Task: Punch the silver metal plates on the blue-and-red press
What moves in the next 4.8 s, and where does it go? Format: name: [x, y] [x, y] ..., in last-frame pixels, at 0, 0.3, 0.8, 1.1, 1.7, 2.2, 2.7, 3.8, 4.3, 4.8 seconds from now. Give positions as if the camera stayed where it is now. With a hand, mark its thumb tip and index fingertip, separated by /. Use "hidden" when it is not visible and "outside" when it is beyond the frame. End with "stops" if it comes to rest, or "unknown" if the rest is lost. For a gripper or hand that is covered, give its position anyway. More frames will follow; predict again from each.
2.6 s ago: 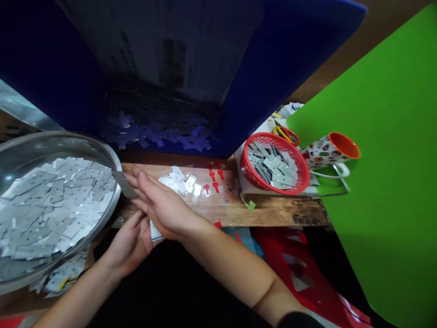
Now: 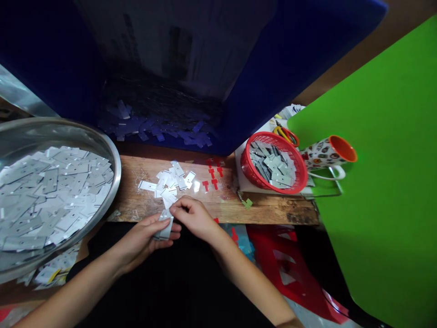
stack of silver metal plates: [164, 227] [160, 215] [156, 213] [157, 206] [156, 205] [151, 208] [148, 216] [145, 217] [150, 221] [147, 217]
left hand: [172, 219]/[176, 216] [156, 202]/[169, 200] [157, 202]/[166, 194] [162, 203]/[167, 187] [147, 189]/[168, 187] [150, 196]/[161, 194] [154, 201]/[161, 197] [142, 192]/[167, 200] [154, 199]/[173, 205] [144, 196]/[167, 202]
right hand: [172, 207]/[172, 212] [189, 190]/[187, 187] [192, 189]/[191, 197] [185, 199]/[185, 204] [163, 223]/[161, 214] [183, 180]/[181, 178] [182, 169]/[184, 170] [173, 196]/[166, 196] [167, 197]/[167, 203] [174, 196]/[168, 196]

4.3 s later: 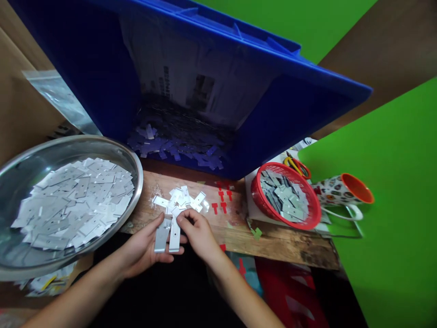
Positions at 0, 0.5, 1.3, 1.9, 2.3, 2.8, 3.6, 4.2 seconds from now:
stack of silver metal plates: [161, 238] [159, 234] [141, 223] [144, 228] [152, 213] [164, 230] [168, 236] [175, 248]
silver metal plate: [161, 201] [161, 201] [165, 200] [170, 194] [176, 217] [184, 222] [178, 234] hidden
left hand: [168, 216]/[183, 225] [159, 212]/[178, 220] [154, 215]/[156, 208] [155, 215]/[160, 208] [169, 214]/[166, 205] [176, 221]/[177, 222] [172, 221]/[182, 225] [179, 222]/[187, 245]
right hand: [179, 216]/[179, 222] [186, 216]/[180, 215] [175, 192]/[169, 197] [176, 196]/[175, 199] [187, 212]/[179, 221] [192, 218]/[190, 225] [191, 217]/[187, 226] [169, 247]/[175, 237]

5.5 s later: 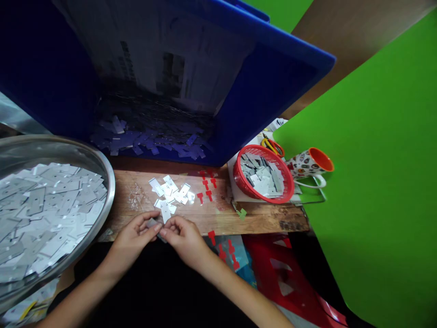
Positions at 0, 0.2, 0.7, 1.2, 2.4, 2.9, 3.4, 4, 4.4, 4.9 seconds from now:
stack of silver metal plates: [154, 224] [150, 227] [150, 222] [140, 231] [146, 228] [143, 228] [157, 218] [146, 223] [151, 223] [148, 227]
left hand: [161, 224]/[159, 213] [147, 217]/[149, 209] [143, 217]/[146, 205] [141, 205]/[154, 204] [147, 207]/[157, 199] [158, 215]/[161, 209] [174, 211]/[172, 213] [157, 219]/[155, 208] [148, 208]/[158, 203] [143, 207]/[159, 206]
right hand: [163, 228]/[162, 231] [169, 217]/[168, 216] [168, 211]/[168, 206] [182, 203]/[177, 202] [181, 215]/[174, 213] [186, 203]/[188, 198] [180, 221]/[174, 224] [191, 198]/[184, 189] [178, 205]/[180, 214] [166, 215]/[161, 226]

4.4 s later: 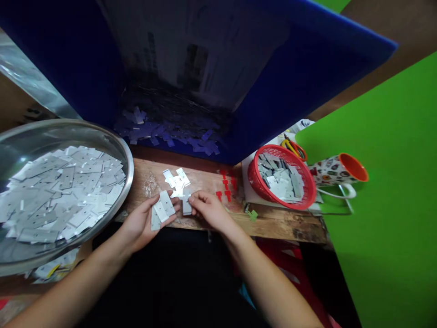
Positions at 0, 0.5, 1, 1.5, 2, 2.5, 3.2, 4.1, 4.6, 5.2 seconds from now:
stack of silver metal plates: [163, 210] [160, 214] [144, 222] [157, 221] [153, 220] [145, 214] [150, 216] [150, 217] [146, 215] [143, 213]
left hand: [161, 197]/[170, 193] [156, 194]/[171, 196] [151, 203]/[159, 199] [167, 206]/[167, 196] [161, 204]/[162, 198] [153, 200]/[157, 193] [155, 200]/[162, 191] [159, 201]/[162, 190] [149, 198]/[156, 195] [154, 198]/[159, 191]
right hand: [189, 197]/[190, 205] [177, 205]/[172, 215] [183, 200]/[186, 197] [183, 202]/[179, 213] [174, 199]/[168, 209] [173, 183]/[174, 183] [168, 208]/[163, 215] [182, 192]/[179, 199] [171, 197]/[172, 194] [181, 190]/[178, 196]

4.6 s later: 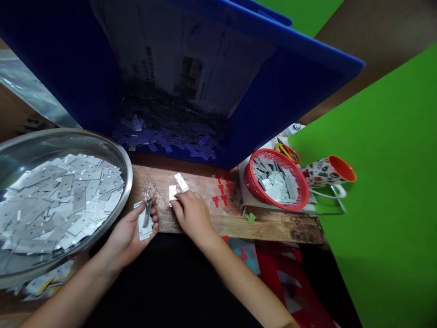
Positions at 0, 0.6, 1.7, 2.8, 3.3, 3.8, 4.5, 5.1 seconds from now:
stack of silver metal plates: [145, 221] [143, 219] [160, 220] [279, 169] hidden hidden hidden hidden
silver metal plate: [181, 181] [181, 181] [181, 181] [181, 181] [180, 180] [181, 195] [184, 200] hidden
left hand: [148, 204]/[155, 200] [154, 204]/[158, 197] [161, 205]/[170, 206] [180, 202]/[180, 190] [169, 204]/[172, 195] [176, 192]/[175, 183] [186, 195]/[183, 185] [172, 194]/[174, 189]
right hand: [170, 202]/[171, 199] [180, 195]/[177, 201] [171, 202]/[167, 200] [286, 179]/[283, 164] [180, 186]/[183, 186] [190, 195]/[186, 204] [187, 208]/[186, 197] [226, 185]/[222, 176]

